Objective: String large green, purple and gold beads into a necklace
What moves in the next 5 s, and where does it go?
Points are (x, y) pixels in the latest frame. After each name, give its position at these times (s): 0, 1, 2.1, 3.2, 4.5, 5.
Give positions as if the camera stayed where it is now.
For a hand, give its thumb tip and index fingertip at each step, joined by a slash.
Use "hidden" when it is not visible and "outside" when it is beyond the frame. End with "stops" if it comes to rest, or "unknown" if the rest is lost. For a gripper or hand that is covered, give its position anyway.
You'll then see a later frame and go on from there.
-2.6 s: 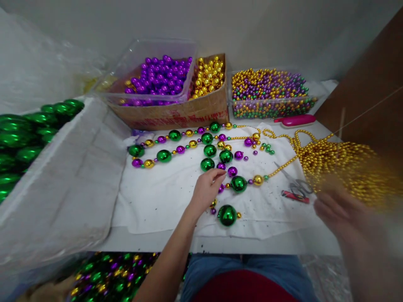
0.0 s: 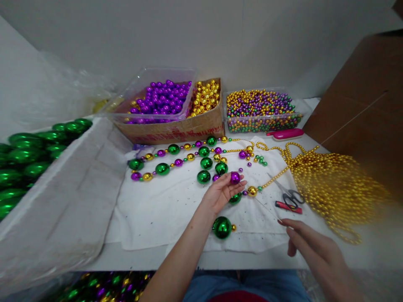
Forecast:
large purple bead: (235, 178) (239, 188) (234, 193) (252, 204) (272, 207) (270, 226)
long threaded beading needle: (271, 210) (269, 209) (263, 213) (260, 216) (278, 176) (260, 191)
left hand: (232, 176)/(235, 175) (238, 187)/(239, 177) (240, 197)/(227, 194) (246, 195)/(249, 193) (264, 165)/(267, 165) (239, 162)/(244, 165)
right hand: (289, 231)/(280, 225) (287, 230)/(278, 225) (275, 230)/(270, 225) (262, 224)/(261, 219) (279, 198)/(273, 198) (269, 209)/(263, 204)

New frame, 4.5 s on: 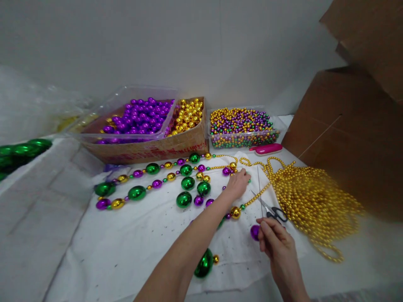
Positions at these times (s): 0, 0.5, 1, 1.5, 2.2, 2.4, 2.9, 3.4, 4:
large purple bead: (256, 232) (254, 258) (256, 267) (258, 276) (260, 282) (258, 281) (254, 266) (257, 257) (255, 271)
small green bead: hidden (223, 183) (218, 188) (218, 193) (217, 196) (220, 199) (254, 236) (257, 228) (251, 237)
large gold bead: (232, 166) (232, 166) (232, 166) (232, 166) (232, 166) (232, 166) (232, 166) (228, 174) (219, 187)
long threaded beading needle: (260, 197) (243, 214) (240, 219) (239, 226) (239, 230) (238, 230) (247, 217) (248, 208) (240, 215)
left hand: (248, 183)/(251, 182) (221, 183)/(226, 186) (216, 189)/(223, 191) (216, 194)/(219, 189) (215, 196)/(219, 195) (219, 199)/(223, 199) (225, 181)/(226, 183) (238, 169)/(237, 162) (215, 185)/(222, 180)
right hand: (262, 223)/(257, 221) (252, 237)/(248, 229) (252, 245)/(247, 237) (251, 256)/(246, 247) (253, 261)/(247, 251) (251, 258)/(246, 248) (254, 246)/(254, 249) (259, 238)/(258, 237) (257, 250)/(252, 248)

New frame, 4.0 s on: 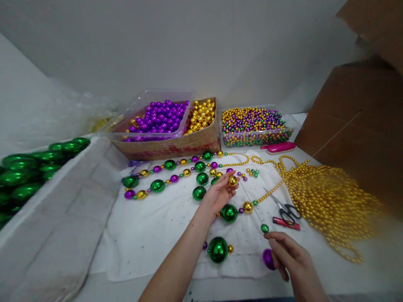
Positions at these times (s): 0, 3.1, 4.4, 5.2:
large purple bead: (269, 258) (259, 262) (258, 274) (253, 238)
small green bead: (264, 228) (252, 235) (250, 242) hidden
large gold bead: (233, 181) (221, 194) (230, 192) (220, 174)
long threaded beading needle: (254, 207) (242, 220) (242, 221) (239, 206)
left hand: (230, 179)/(235, 175) (216, 187)/(220, 192) (227, 188)/(233, 189) (221, 174)/(219, 170)
right hand: (271, 239)/(265, 239) (256, 250)/(256, 248) (252, 248)/(248, 243) (249, 224)/(251, 231)

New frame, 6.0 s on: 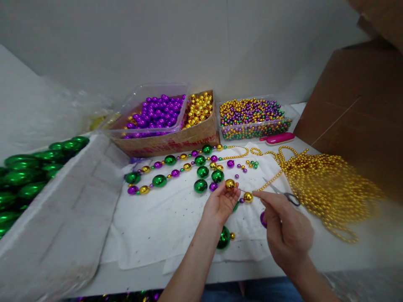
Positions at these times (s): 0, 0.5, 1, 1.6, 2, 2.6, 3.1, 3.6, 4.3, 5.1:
large purple bead: (263, 219) hidden hidden (260, 219) (260, 216) (268, 218) (278, 226) (278, 227) (260, 221) (243, 216)
large gold bead: (230, 185) (230, 187) (231, 188) (247, 193) (271, 208) (279, 208) (284, 221) (285, 225) (258, 212) (243, 217)
small purple bead: (245, 170) (245, 170) (245, 170) (245, 170) (245, 170) (238, 173) (231, 176) (230, 180) (242, 188) (250, 212)
long threaded beading needle: (244, 190) (246, 191) (240, 186) (235, 182) (259, 189) (270, 181) (261, 193) (259, 197) (248, 194) (231, 170)
left hand: (225, 182)/(230, 183) (227, 184)/(233, 185) (229, 185)/(234, 185) (242, 180)/(248, 180) (248, 176)/(256, 180) (247, 171)/(249, 170) (230, 177)/(233, 174) (230, 181)/(232, 175) (241, 184)/(242, 185) (235, 170)/(240, 166)
right hand: (269, 207)/(256, 196) (262, 205)/(250, 196) (259, 208)/(250, 195) (255, 201)/(253, 191) (269, 197)/(266, 200) (288, 195)/(282, 194) (285, 210)/(282, 210) (286, 215)/(282, 215) (258, 204)/(251, 199) (243, 193)/(243, 197)

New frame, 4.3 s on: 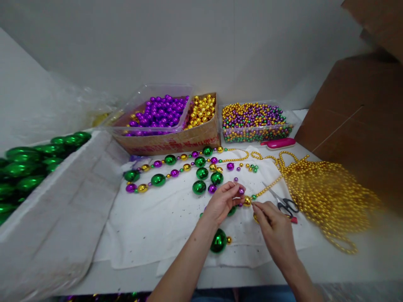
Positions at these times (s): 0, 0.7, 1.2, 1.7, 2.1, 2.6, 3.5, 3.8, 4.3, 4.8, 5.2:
large purple bead: (258, 226) (241, 219) (239, 236) (237, 257) stops
small green bead: hidden hidden (247, 264) (245, 250) stops
large gold bead: (256, 216) (242, 221) (249, 251) (244, 235) stops
small purple bead: (241, 191) (248, 216) (246, 219) stops
large green bead: (217, 178) (217, 178) (217, 178) (217, 178) (217, 178) (221, 177) (209, 182) (209, 187) (209, 190) (211, 192) (209, 194)
long threaded beading needle: (247, 197) (231, 173) hidden hidden hidden (263, 209) (255, 216) (240, 214) (238, 217) (239, 222) (252, 221)
left hand: (241, 187)/(241, 188) (235, 173)/(240, 169) (254, 237)/(253, 242) (210, 217)/(216, 210) (214, 204)/(219, 202) (224, 181)/(221, 172) (199, 180)/(206, 179) (201, 186)/(207, 185) (201, 190)/(206, 186) (202, 192)/(207, 189) (207, 198)/(204, 187)
right hand: (256, 208)/(250, 203) (242, 197)/(242, 200) unknown

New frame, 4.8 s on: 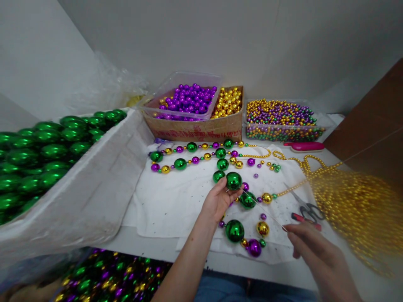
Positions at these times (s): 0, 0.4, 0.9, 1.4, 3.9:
large green bead: (234, 181) (232, 183) (229, 181) (231, 182) (229, 190)
long threaded beading needle: (266, 213) (279, 215) (274, 215) (271, 214) hidden
left hand: (228, 179)/(232, 177) (233, 185)/(230, 175) (231, 191)/(231, 176) (229, 192)/(233, 177) (221, 184)/(228, 187)
right hand: (289, 234)/(284, 231) (308, 237)/(300, 231) (310, 240)/(297, 235) (311, 245)/(297, 237) unknown

